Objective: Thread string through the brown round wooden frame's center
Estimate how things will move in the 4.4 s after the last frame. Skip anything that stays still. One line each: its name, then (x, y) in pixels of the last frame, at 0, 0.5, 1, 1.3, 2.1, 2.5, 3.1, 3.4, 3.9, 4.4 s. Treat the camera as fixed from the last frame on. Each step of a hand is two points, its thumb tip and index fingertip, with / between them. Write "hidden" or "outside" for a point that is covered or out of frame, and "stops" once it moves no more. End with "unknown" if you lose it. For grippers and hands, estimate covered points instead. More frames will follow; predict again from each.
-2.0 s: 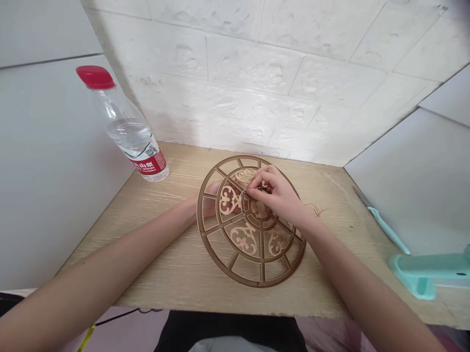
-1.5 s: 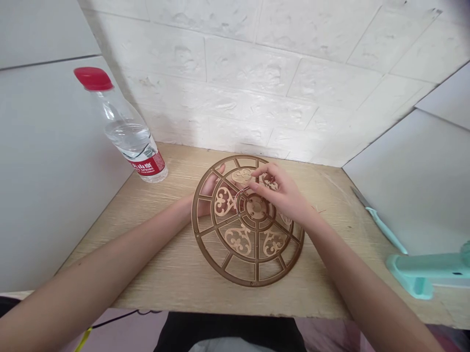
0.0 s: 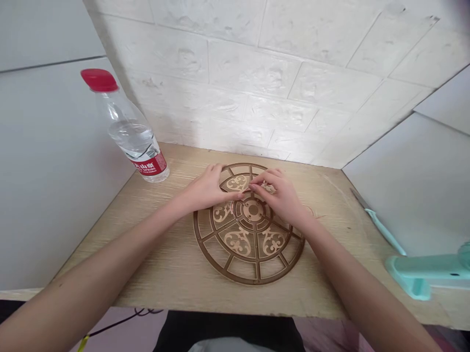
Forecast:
brown round wooden frame: (250, 217) (252, 217) (251, 216) (251, 215) (252, 211) (254, 210) (256, 209) (257, 207) (256, 208) (255, 210)
thin pink string: (248, 190) (248, 189) (249, 189) (249, 189) (250, 184) (250, 183) (254, 181) (255, 180) (252, 183) (251, 185)
right hand: (254, 187)/(251, 187) (254, 186)/(253, 188) (258, 182)/(250, 190) (261, 189)/(250, 185) (260, 183)/(251, 182) (258, 183)/(251, 184) (260, 179)/(257, 172) (261, 179)/(262, 169) (259, 183)/(274, 155) (257, 184)/(273, 157)

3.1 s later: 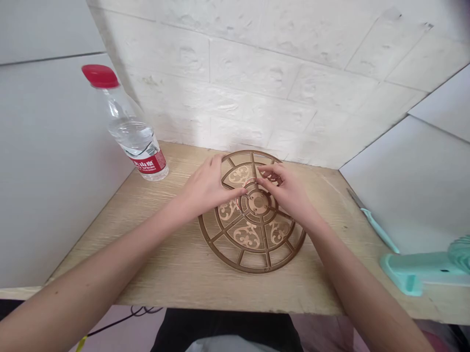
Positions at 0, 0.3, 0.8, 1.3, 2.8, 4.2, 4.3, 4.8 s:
brown round wooden frame: (256, 207) (256, 205) (256, 207) (254, 209) (254, 211) (246, 223) (245, 224) (243, 215)
thin pink string: (254, 180) (255, 179) (252, 182) (251, 184) (249, 188) (234, 201) (233, 202) (249, 188)
left hand: (248, 191)/(231, 157) (248, 190)/(231, 153) (248, 191)/(230, 155) (246, 192)/(228, 158) (243, 195)/(231, 166) (246, 191)/(230, 164) (246, 192)/(229, 164) (242, 189)/(222, 161)
right hand: (260, 178)/(257, 171) (260, 179)/(262, 168) (258, 182)/(273, 155) (256, 183)/(273, 156) (254, 186)/(269, 161) (246, 194)/(256, 167) (246, 194)/(253, 168) (260, 188)/(257, 187)

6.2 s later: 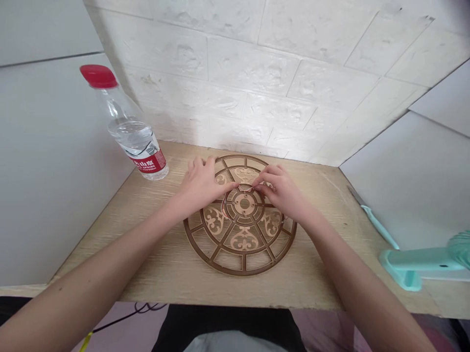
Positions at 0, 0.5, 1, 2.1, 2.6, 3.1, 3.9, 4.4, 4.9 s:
thin pink string: (248, 185) (248, 185) (251, 184) (249, 184) (254, 184) (257, 191) (260, 191) stops
right hand: (259, 186)/(253, 189) (255, 186)/(252, 188) (263, 185)/(255, 186) (265, 185)/(253, 187) (262, 184)/(254, 185) (265, 202)/(272, 207) (267, 199)/(273, 206) (264, 196)/(271, 204) (275, 197)/(264, 199)

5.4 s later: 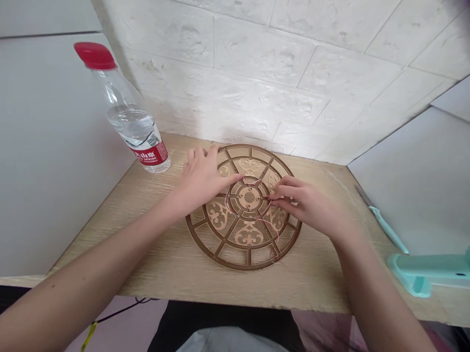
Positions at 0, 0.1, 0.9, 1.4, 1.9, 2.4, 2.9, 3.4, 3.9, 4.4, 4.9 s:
right hand: (277, 201)/(275, 206) (278, 200)/(277, 207) (261, 220)/(255, 213) (266, 214)/(265, 220) (265, 213)/(264, 217) (271, 212)/(261, 217) (269, 213)/(263, 218) (266, 212)/(261, 217) (265, 213)/(264, 218) (269, 215)/(268, 219) (277, 215)/(274, 217)

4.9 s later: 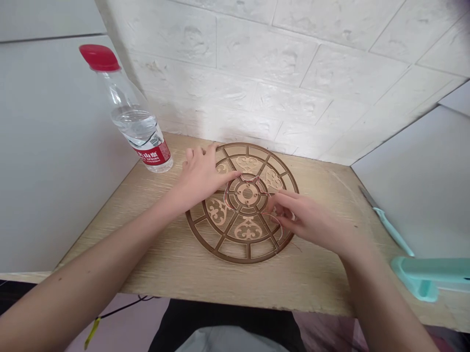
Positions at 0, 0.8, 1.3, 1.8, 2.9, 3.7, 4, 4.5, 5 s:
brown round wooden frame: (245, 198) (247, 200) (247, 202) (248, 206) stops
thin pink string: (266, 202) (245, 215) (245, 214) (250, 206) (255, 220) (255, 222) (250, 222) (250, 223) (248, 218)
left hand: (242, 172)/(219, 145) (246, 175)/(221, 148) (248, 176)/(222, 151) (248, 180)/(224, 154) stops
right hand: (278, 215)/(275, 217) (251, 225)/(240, 224) (246, 223)/(252, 235) (249, 217)/(242, 220) (271, 215)/(262, 218) (265, 222)/(268, 226) (263, 224)/(260, 226) (262, 224)/(255, 228) (258, 221)/(260, 226)

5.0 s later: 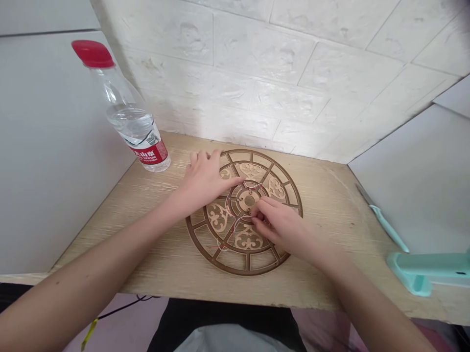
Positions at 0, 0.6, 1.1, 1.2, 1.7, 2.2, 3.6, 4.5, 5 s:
thin pink string: (246, 217) (243, 213) (249, 204) (251, 202) (249, 200) (246, 198) (243, 200) (251, 201) (248, 198)
right hand: (257, 220)/(258, 224) (256, 220)/(244, 212) (258, 212)/(257, 213) (259, 211)/(258, 212) (260, 211)/(251, 209) (264, 217)/(248, 203) (244, 209)/(251, 216) (290, 172)/(307, 156) (259, 213)/(251, 206)

